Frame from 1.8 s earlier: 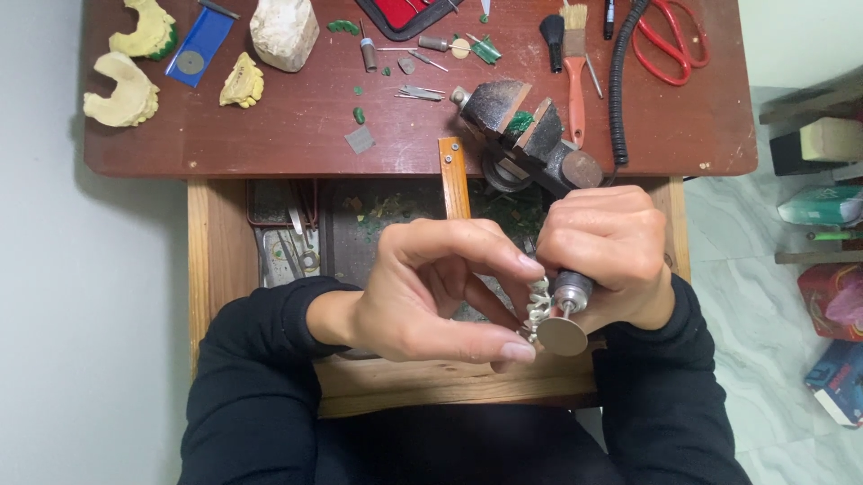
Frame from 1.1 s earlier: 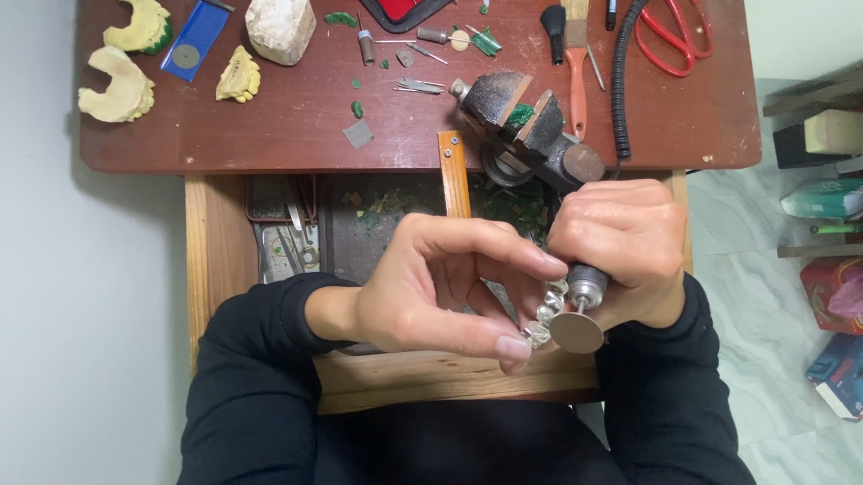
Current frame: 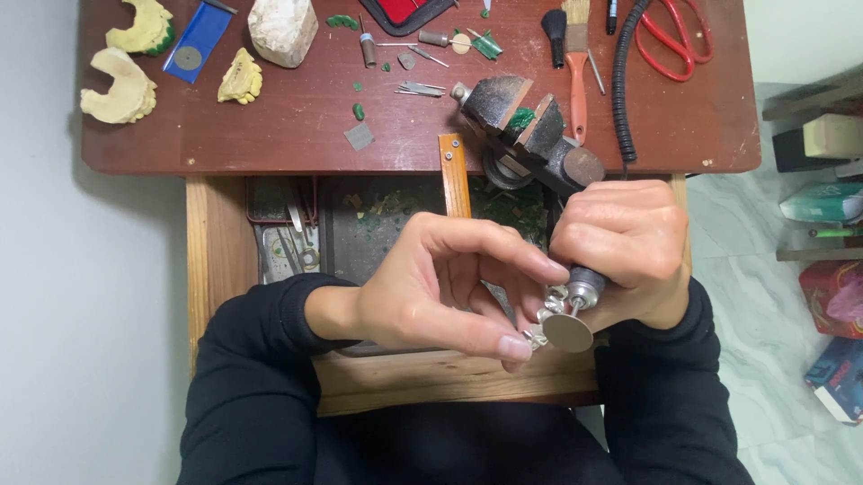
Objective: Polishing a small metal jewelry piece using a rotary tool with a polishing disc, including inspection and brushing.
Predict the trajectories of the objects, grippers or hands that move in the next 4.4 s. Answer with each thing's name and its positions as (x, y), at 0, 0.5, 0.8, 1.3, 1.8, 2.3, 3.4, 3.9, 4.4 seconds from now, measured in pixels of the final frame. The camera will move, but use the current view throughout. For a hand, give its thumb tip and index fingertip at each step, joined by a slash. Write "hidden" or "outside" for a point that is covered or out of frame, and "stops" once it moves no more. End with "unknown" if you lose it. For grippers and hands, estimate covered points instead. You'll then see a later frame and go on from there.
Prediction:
left hand: (516, 358)/(557, 279) (515, 357)/(556, 275) (516, 355)/(559, 281) (521, 363)/(567, 290) (519, 363)/(568, 293) (521, 352)/(564, 282) stops
right hand: (533, 302)/(570, 270) (529, 290)/(575, 267) (540, 301)/(573, 267) (537, 304)/(582, 266) (535, 304)/(576, 269) (536, 283)/(584, 263) (542, 297)/(585, 259) stops

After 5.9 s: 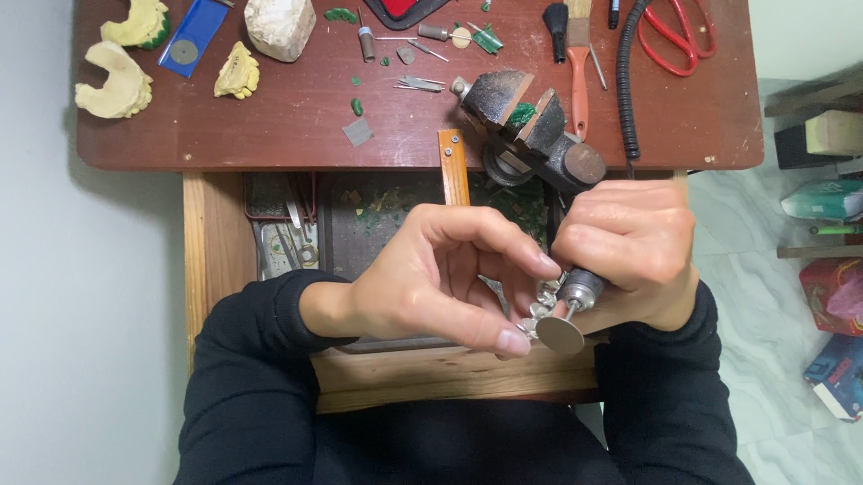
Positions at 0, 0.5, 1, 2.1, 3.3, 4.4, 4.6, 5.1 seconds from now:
silver lettered jewelry piece: (541, 307) (541, 306) (538, 306) (515, 315) (515, 319) (517, 328) (518, 325) (519, 316)
left hand: (514, 354)/(544, 273) (514, 352)/(544, 274) (516, 351)/(541, 271) (523, 349)/(477, 297) (522, 345)/(490, 304) (521, 360)/(482, 306) (520, 356)/(483, 304) (511, 352)/(485, 282)
right hand: (551, 315)/(578, 267) (549, 311)/(575, 267) (552, 314)/(578, 265) (535, 333)/(561, 278) (538, 326)/(558, 279) (541, 350)/(574, 279) stops

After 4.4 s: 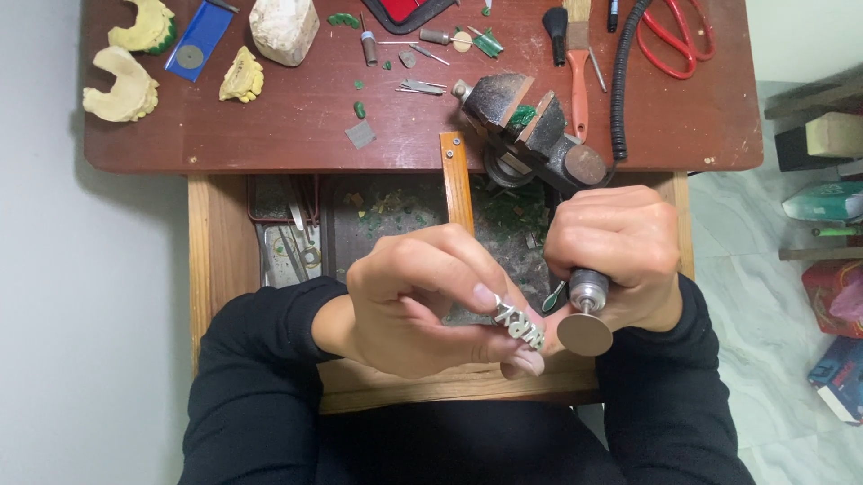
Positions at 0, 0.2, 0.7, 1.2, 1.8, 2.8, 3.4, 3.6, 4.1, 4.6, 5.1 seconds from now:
silver lettered jewelry piece: (519, 323) (521, 321) (521, 313) (524, 299) (520, 294) (500, 311) stops
rotary tool with polishing disc: (588, 286) (586, 288) (584, 284) (589, 281) (594, 280) (573, 289) (567, 289) (571, 290) (582, 287) (570, 289) (574, 285)
left hand: (523, 356)/(485, 302) (522, 351)/(486, 300) (513, 348)/(488, 279) (513, 356)/(495, 253) (514, 347)/(502, 247) (524, 336)/(476, 286) (525, 340)/(475, 296) (522, 342)/(472, 293) (526, 347)/(471, 295) (522, 349)/(468, 295) (519, 345)/(468, 299)
right hand: (542, 346)/(576, 277) (548, 340)/(572, 277) (542, 340)/(570, 276) (545, 335)/(570, 273) (543, 330)/(573, 272) (541, 324)/(560, 279) (534, 311)/(560, 279) stops

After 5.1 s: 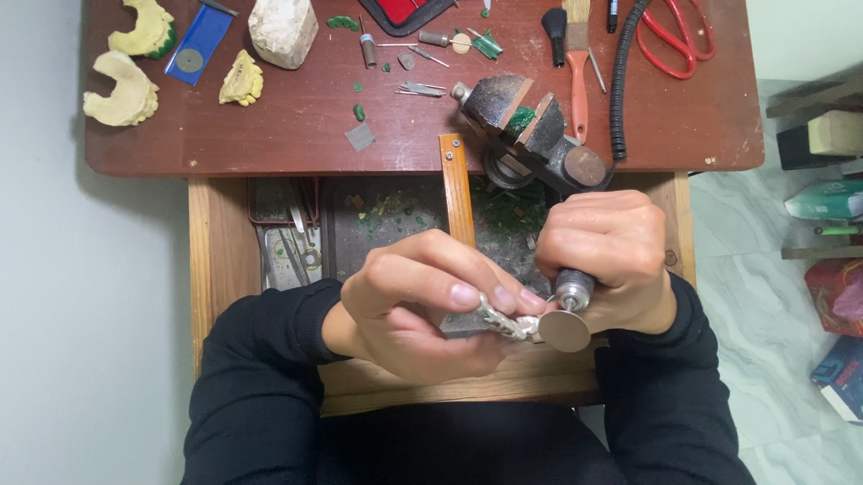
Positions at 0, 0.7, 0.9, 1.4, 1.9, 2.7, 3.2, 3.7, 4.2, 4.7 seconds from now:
silver lettered jewelry piece: (499, 319) (502, 321) (510, 324) (513, 328) (513, 326) (526, 317) (530, 311) (530, 329) stops
rotary tool with polishing disc: (574, 287) (567, 287) (569, 286) (569, 287) (571, 285) (607, 288) (606, 289) (616, 287) (610, 284) (607, 282)
left hand: (519, 348)/(466, 302) (526, 338)/(472, 309) (521, 341)/(474, 319) (521, 345)/(482, 327) (521, 346)/(480, 324) (532, 326)/(498, 300) (532, 337)/(513, 287) (522, 368)/(516, 290) (517, 379)/(523, 296) (513, 376)/(523, 291)
right hand: (537, 313)/(563, 278) (520, 297)/(558, 281) (532, 306)/(565, 280) (531, 306)/(559, 279) (527, 305)/(563, 279) (527, 376)/(590, 282) (533, 382)/(593, 281) (555, 365)/(599, 279) (552, 367)/(591, 276) (550, 361)/(588, 274)

